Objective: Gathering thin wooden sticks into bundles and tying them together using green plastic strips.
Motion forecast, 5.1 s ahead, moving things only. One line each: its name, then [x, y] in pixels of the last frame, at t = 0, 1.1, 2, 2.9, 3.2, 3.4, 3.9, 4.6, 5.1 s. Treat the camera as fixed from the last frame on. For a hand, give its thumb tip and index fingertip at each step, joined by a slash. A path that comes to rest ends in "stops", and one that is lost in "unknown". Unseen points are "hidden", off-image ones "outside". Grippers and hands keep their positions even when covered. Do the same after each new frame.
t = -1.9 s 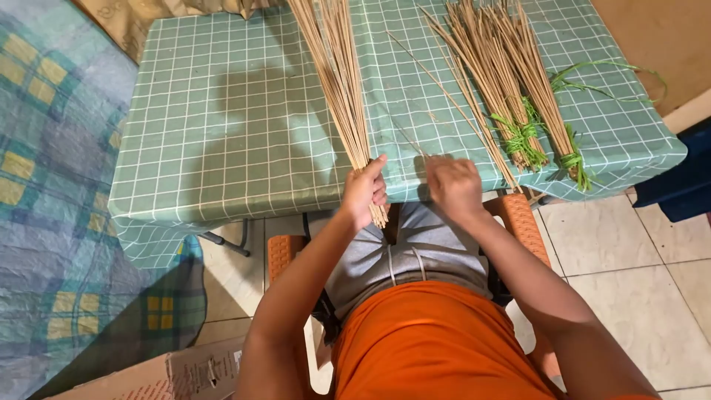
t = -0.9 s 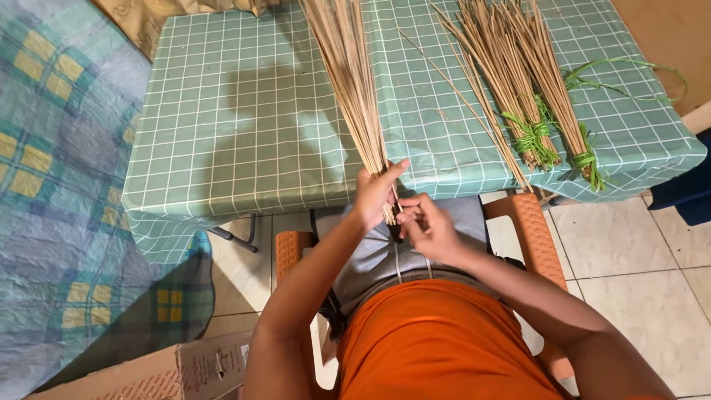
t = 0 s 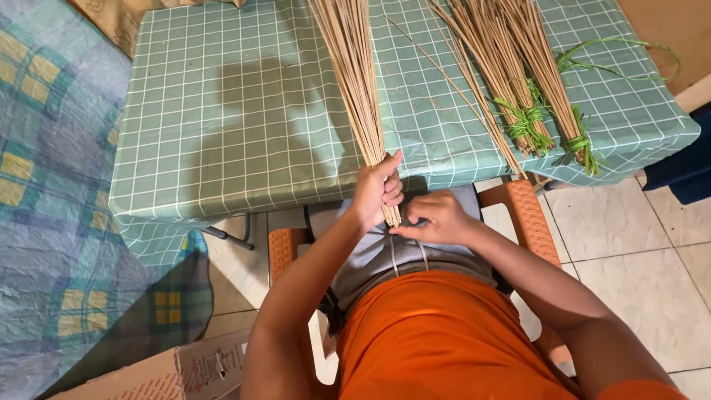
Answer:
large bundle of thin wooden sticks: [359, 89] [322, 71] [344, 87] [353, 90] [335, 81] [314, 72] [317, 69] [318, 72] [343, 81]
few loose thin wooden sticks: [484, 109] [484, 109] [484, 109] [484, 109] [484, 109] [474, 91] [468, 93] [455, 78] [381, 104]
left hand: [399, 153]/[387, 179] [380, 144]/[370, 166] [383, 141]/[376, 170] [397, 147]/[381, 174] [386, 142]/[369, 170] [375, 138]/[360, 165] [376, 140]/[365, 166] [376, 138]/[365, 166] [405, 149]/[391, 171]
right hand: [395, 229]/[416, 225] [505, 134]/[508, 135] [392, 244]/[395, 231] [395, 221]/[414, 215] [408, 198]/[416, 189] [484, 147]/[501, 139] [498, 143]/[505, 138] [489, 132]/[497, 137] [405, 183]/[394, 195]

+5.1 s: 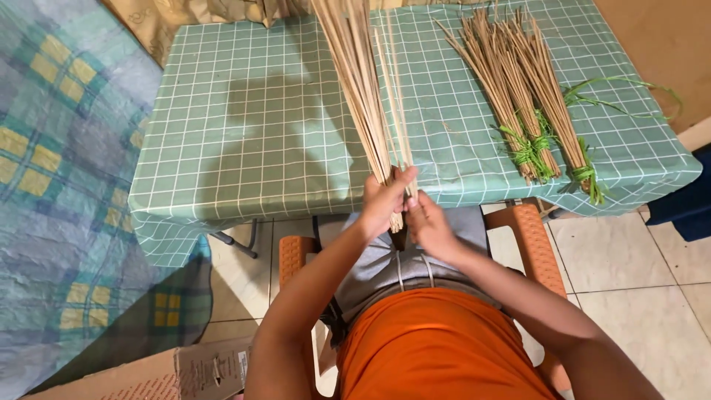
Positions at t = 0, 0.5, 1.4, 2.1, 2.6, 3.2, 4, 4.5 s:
large bundle of thin wooden sticks: [363, 98] [383, 106] [347, 105] [344, 100] [352, 100] [339, 91] [333, 82] [320, 62]
short stick bundle tied with green strip: [554, 107] [554, 107] [554, 107] [554, 107] [554, 107] [554, 107] [554, 107] [561, 93]
left hand: [417, 165]/[403, 185] [400, 176]/[390, 188] [392, 152]/[378, 176] [395, 162]/[383, 186] [402, 163]/[389, 186] [391, 159]/[377, 180] [387, 160]/[377, 177] [380, 157]/[370, 174]
right hand: [414, 198]/[402, 208] [399, 217]/[408, 222] [400, 245]/[413, 236] [399, 245]/[401, 233] [400, 230]/[407, 233] [420, 198]/[425, 197] [486, 164]/[508, 135] [527, 114]/[530, 105]

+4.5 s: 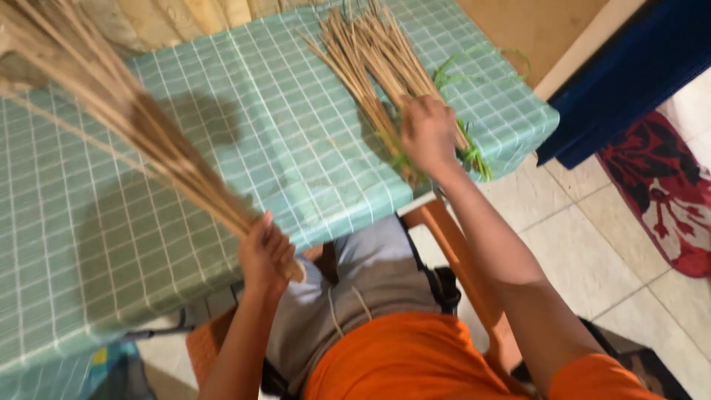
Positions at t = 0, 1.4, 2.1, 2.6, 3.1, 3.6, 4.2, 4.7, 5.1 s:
large bundle of thin wooden sticks: [150, 136] [190, 136] [268, 132] [212, 165] [77, 245] [95, 293] [109, 286] stops
green plastic strip: [472, 56] [338, 123] [321, 176] [303, 199] [361, 176] [315, 200] [318, 215] [330, 226] [345, 187]
short stick bundle tied with green strip: [396, 89] [382, 107] stops
left hand: [270, 213]/[266, 236] [281, 210]/[274, 230] [324, 235]/[322, 254] [324, 234]/[315, 217] [296, 228]/[302, 235] [270, 222]/[282, 216] [257, 228]/[265, 228] [251, 221]/[256, 219] [254, 223]/[263, 219]
right hand: [405, 118]/[405, 109] [332, 121]/[342, 123] [256, 184]/[280, 196] [241, 239]/[263, 225] [373, 130]/[376, 119] [307, 199]/[305, 199] [311, 226]/[299, 213] [324, 205]/[315, 202] [342, 164]/[343, 160]

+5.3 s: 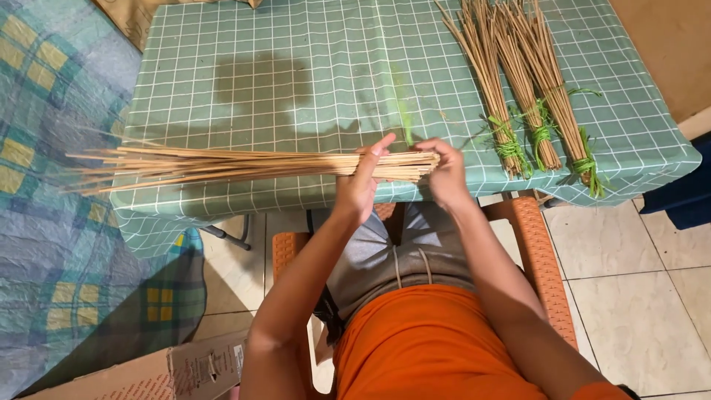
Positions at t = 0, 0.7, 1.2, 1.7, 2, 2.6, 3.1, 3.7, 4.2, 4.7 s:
large bundle of thin wooden sticks: [258, 164] [221, 158] [251, 169] [243, 159] [253, 179] [244, 137] [257, 148] [229, 163] [216, 181] [245, 146]
green plastic strip: [420, 147] [396, 173] [395, 157] [413, 172] [403, 136] [374, 129] [372, 144] [384, 126] [400, 148] [405, 162]
short stick bundle tied with green strip: [559, 98] [559, 98] [554, 98] [542, 95] [539, 99] [527, 108] [540, 99] stops
left hand: [376, 151]/[383, 148] [384, 149]/[385, 152] [380, 141]/[383, 142] [408, 162]/[402, 155] [380, 126]/[382, 129] [345, 113]/[351, 113] [353, 124]/[353, 129] [358, 112]/[358, 114] [385, 133]/[386, 133] [394, 144]/[395, 144]
right hand: [418, 161]/[424, 146] [411, 184]/[405, 187] [406, 168]/[406, 168] [421, 133]/[414, 127] [404, 156]/[407, 157] [506, 88]/[510, 89] [580, 94]/[556, 79] [399, 171]/[386, 177] [399, 153]/[391, 155] [439, 85]/[438, 94]

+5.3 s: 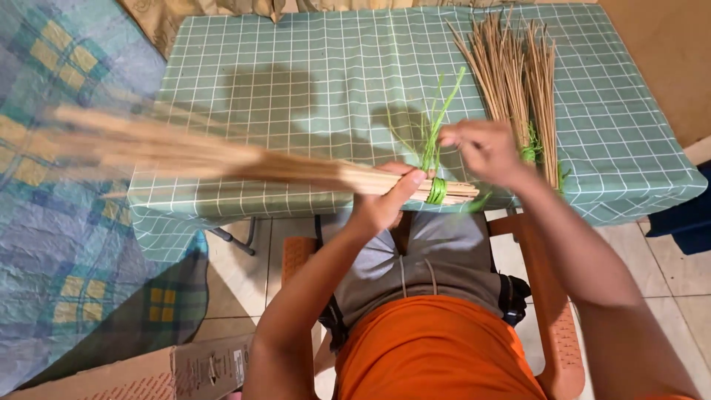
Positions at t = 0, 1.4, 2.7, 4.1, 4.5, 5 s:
large bundle of thin wooden sticks: [272, 166] [233, 148] [246, 160] [238, 153] stops
green plastic strip: [437, 189] [410, 181] [396, 173] [392, 186] [394, 183] [392, 179]
left hand: [423, 174]/[423, 174] [408, 173]/[405, 173] [394, 164]/[387, 155] [396, 166]/[397, 167] stops
right hand: [451, 133]/[439, 137] [436, 158]/[431, 160] [395, 166]/[402, 163] [395, 180]/[396, 175] [406, 175]/[407, 169] [403, 170]/[397, 160]

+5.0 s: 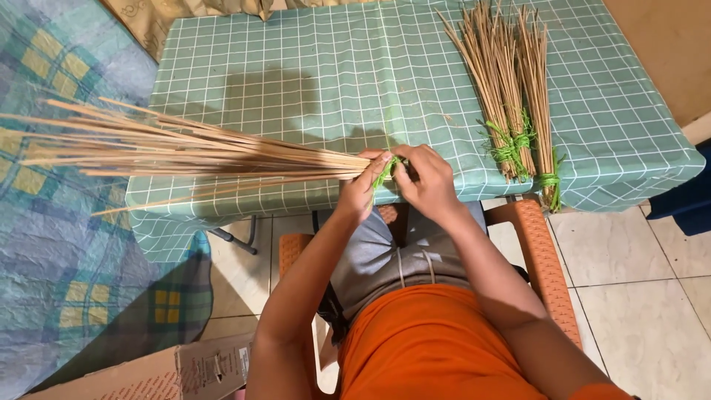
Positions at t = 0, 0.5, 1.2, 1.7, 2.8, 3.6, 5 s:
large bundle of thin wooden sticks: [233, 152] [237, 151] [233, 150] [229, 143] [229, 130] [231, 131] [306, 84]
green plastic strip: [387, 170] [387, 178] [388, 175] [394, 175] [395, 182] [391, 173] [402, 201]
left hand: [392, 160]/[393, 160] [384, 168]/[385, 165] [396, 156]/[394, 159] [389, 156]/[387, 160] [388, 157]/[382, 163] [386, 157]/[379, 161] [405, 183]/[403, 176]
right hand: [397, 160]/[391, 151] [401, 167]/[386, 165] [397, 162]/[397, 164] [399, 165]/[403, 164] [391, 171]/[393, 167] [398, 171]/[401, 172] [391, 211]/[386, 155]

